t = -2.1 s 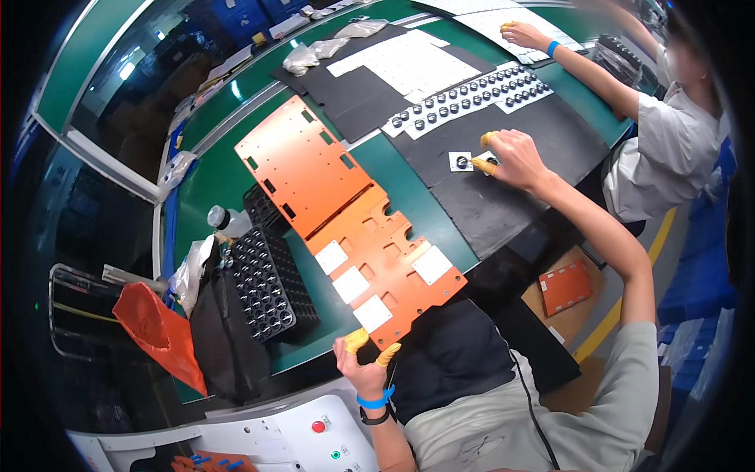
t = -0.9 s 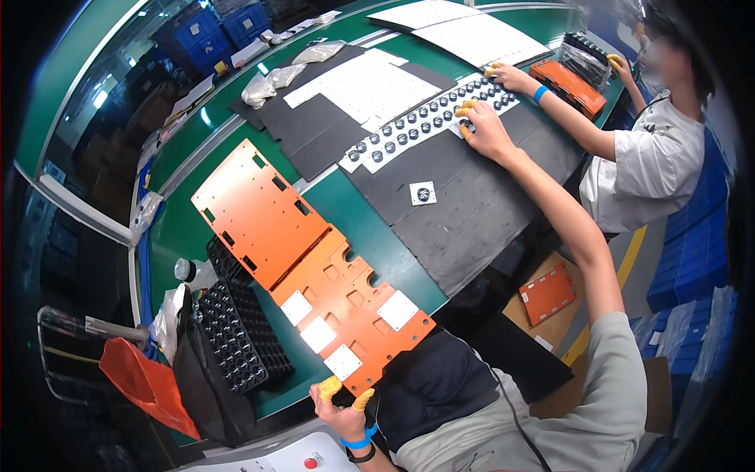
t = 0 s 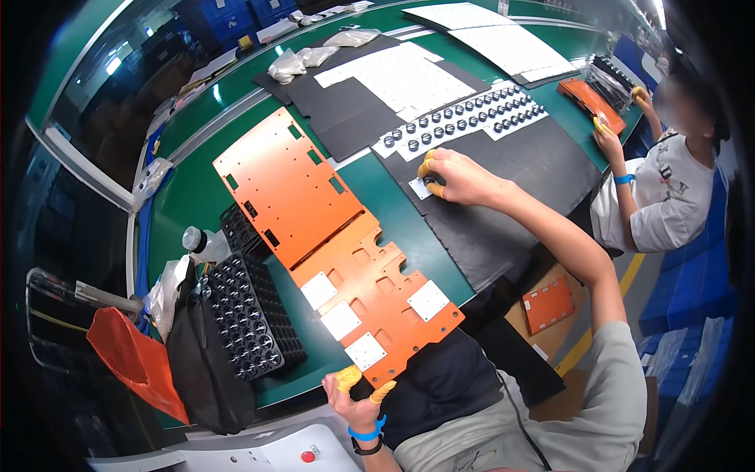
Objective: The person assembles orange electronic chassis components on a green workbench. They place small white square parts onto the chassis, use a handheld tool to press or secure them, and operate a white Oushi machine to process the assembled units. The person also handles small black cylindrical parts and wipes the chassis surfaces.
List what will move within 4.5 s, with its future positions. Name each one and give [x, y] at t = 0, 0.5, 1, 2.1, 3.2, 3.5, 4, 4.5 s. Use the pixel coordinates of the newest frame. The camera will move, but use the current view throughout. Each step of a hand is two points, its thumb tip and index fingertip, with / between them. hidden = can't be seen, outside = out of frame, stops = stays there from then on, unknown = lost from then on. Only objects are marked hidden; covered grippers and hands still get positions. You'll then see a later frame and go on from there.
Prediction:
white square part with black lens: [425, 185] [399, 161] [400, 155] [399, 155] [399, 155] [399, 155] [399, 155] hidden
right hand: [434, 186]/[425, 174] [408, 161]/[400, 151] [404, 157]/[398, 146] [386, 143]/[385, 133] [420, 112]/[425, 111] [416, 165]/[407, 141] [398, 160]/[397, 149] [385, 191]/[373, 173]

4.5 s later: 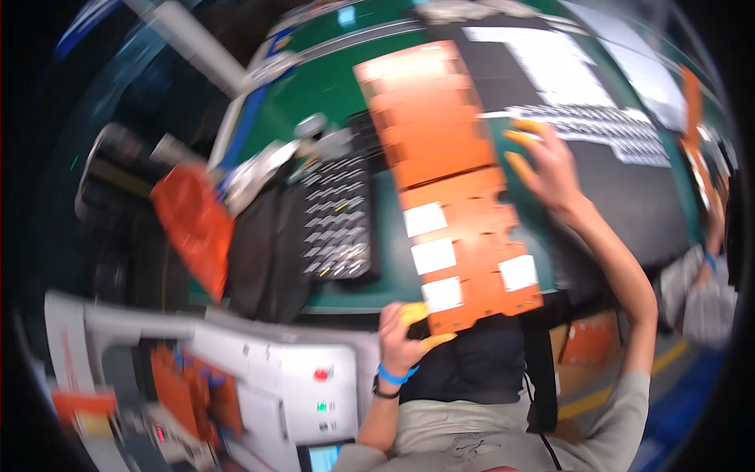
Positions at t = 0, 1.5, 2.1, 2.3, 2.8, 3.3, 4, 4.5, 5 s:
orange hinged fixture lid: hidden [182, 382] [182, 382] [182, 382] [178, 392] [161, 398] [164, 403] [171, 405] hidden
square metal plate with black lens: hidden hidden hidden hidden hidden hidden [186, 454] [296, 467] [435, 445]
left hand: [453, 332]/[427, 311] [179, 421]/[176, 417] [184, 418]/[184, 419] [180, 420]/[179, 419] [190, 424]/[194, 419] [185, 416]/[192, 419] [182, 458]/[190, 459] [285, 471]/[290, 450] [437, 451]/[437, 428]
right hand: [517, 157]/[514, 136] [369, 377]/[338, 385] [333, 418]/[305, 421] [246, 436]/[227, 436] [202, 401]/[183, 394] [175, 397]/[162, 393] [184, 403]/[172, 394] [265, 431]/[235, 414] [482, 386]/[475, 368]

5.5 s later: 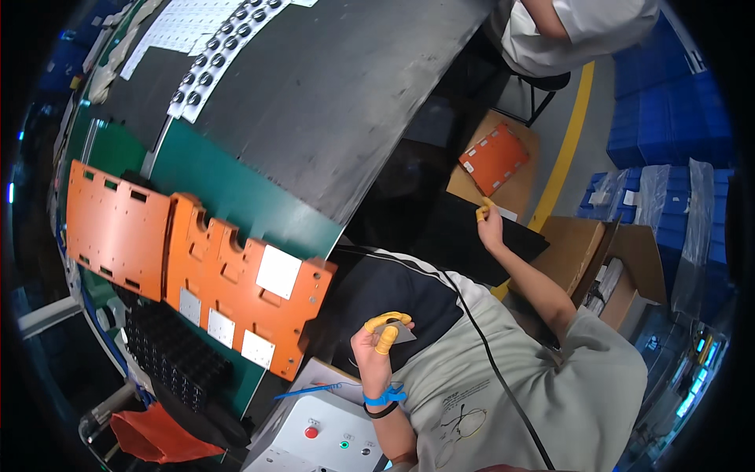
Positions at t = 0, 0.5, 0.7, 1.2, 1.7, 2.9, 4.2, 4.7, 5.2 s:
square metal plate with black lens: [400, 333] [394, 319] [397, 319] [400, 315] [391, 315] [386, 348] [383, 340] [362, 319] [342, 316]
black electric screwdriver: hidden hidden hidden hidden [456, 170] [615, 150] [427, 312] [407, 301] [409, 287]
left hand: [393, 325]/[397, 314] [383, 312]/[391, 306] [390, 312]/[396, 307] [396, 310]/[404, 303] [380, 312]/[393, 302] [376, 348]/[387, 329] [375, 340]/[390, 318] [350, 322]/[353, 305] [324, 322]/[335, 301]
right hand: [479, 211]/[482, 201] [461, 145]/[467, 137] [457, 143]/[463, 136] [453, 139]/[463, 130] [461, 152]/[455, 152] [612, 156]/[610, 129] [469, 329]/[421, 308] [450, 294]/[446, 305] [438, 280]/[402, 252]

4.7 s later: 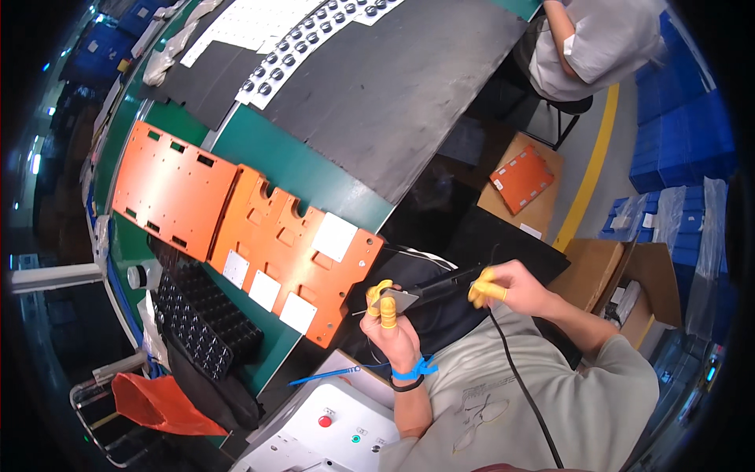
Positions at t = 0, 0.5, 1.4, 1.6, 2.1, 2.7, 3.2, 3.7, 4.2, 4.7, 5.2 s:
square metal plate with black lens: [398, 300] [377, 300] [420, 344] [385, 330] [392, 328] [395, 327] [398, 323] [400, 321] [399, 321] [383, 329] [413, 313]
black electric screwdriver: [439, 287] [443, 271] [467, 244] [469, 267] [438, 258] [432, 262] [435, 260] [439, 257] [441, 256] [467, 235] [479, 203]
left hand: [386, 300]/[390, 287] [360, 303]/[372, 286] [425, 341]/[425, 329] [394, 324]/[387, 316] [402, 329]/[396, 324] [406, 325]/[400, 326] [410, 323]/[404, 327] [410, 321]/[404, 322] [411, 321]/[403, 324] [390, 327]/[381, 317] [420, 309]/[415, 289]
right hand: [478, 284]/[473, 296] [469, 264]/[438, 241] [488, 195]/[470, 194] [492, 215]/[475, 220] [453, 207]/[443, 216] [442, 219]/[436, 226] [450, 221]/[435, 221] [451, 215]/[445, 222] [455, 212]/[446, 218] [490, 176]/[478, 187] [513, 161]/[500, 164]

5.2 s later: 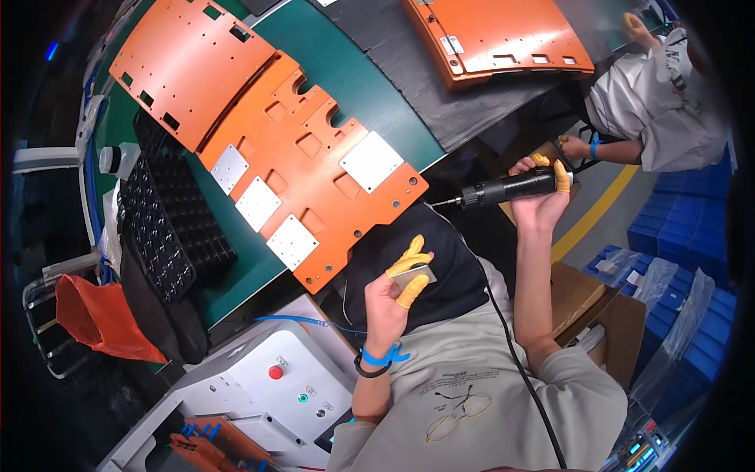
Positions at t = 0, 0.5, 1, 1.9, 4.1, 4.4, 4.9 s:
square metal plate with black lens: [414, 278] [420, 253] hidden hidden hidden hidden hidden
black electric screwdriver: [511, 189] [504, 202] [514, 204] [520, 190] [508, 176] stops
left hand: [424, 277]/[423, 254] [432, 256]/[425, 232] [335, 263]/[333, 255] unknown
right hand: [559, 163]/[545, 160] [556, 169]/[541, 171] [561, 175]/[545, 173] [512, 163]/[506, 170] [423, 233]/[422, 235] [423, 232]/[419, 233] [437, 203]/[431, 206]

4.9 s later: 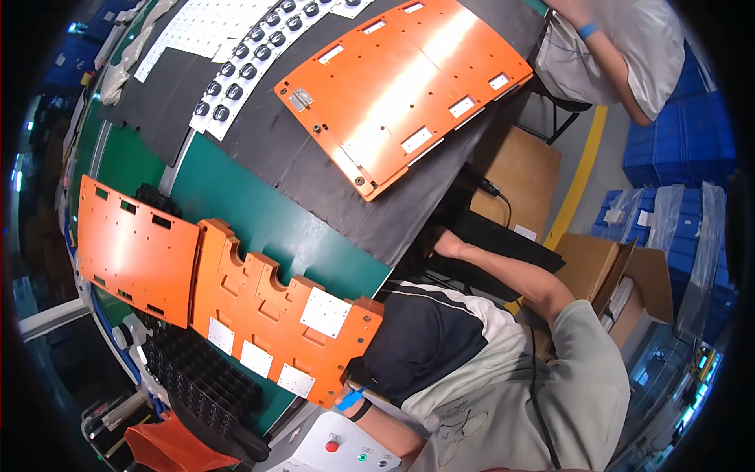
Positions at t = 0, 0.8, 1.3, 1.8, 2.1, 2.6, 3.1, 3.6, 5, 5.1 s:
square metal plate with black lens: hidden hidden hidden hidden hidden [379, 356] [371, 358] [346, 439] outside hidden
black electric screwdriver: [483, 184] [460, 170] [467, 183] [469, 179] hidden hidden hidden hidden hidden hidden
right hand: [424, 242]/[420, 246] [455, 171]/[450, 170] [485, 183]/[482, 183] [483, 192]/[489, 180] [478, 200]/[479, 177] [402, 352]/[387, 339] [389, 358]/[386, 352] [374, 434]/[365, 430] outside outside

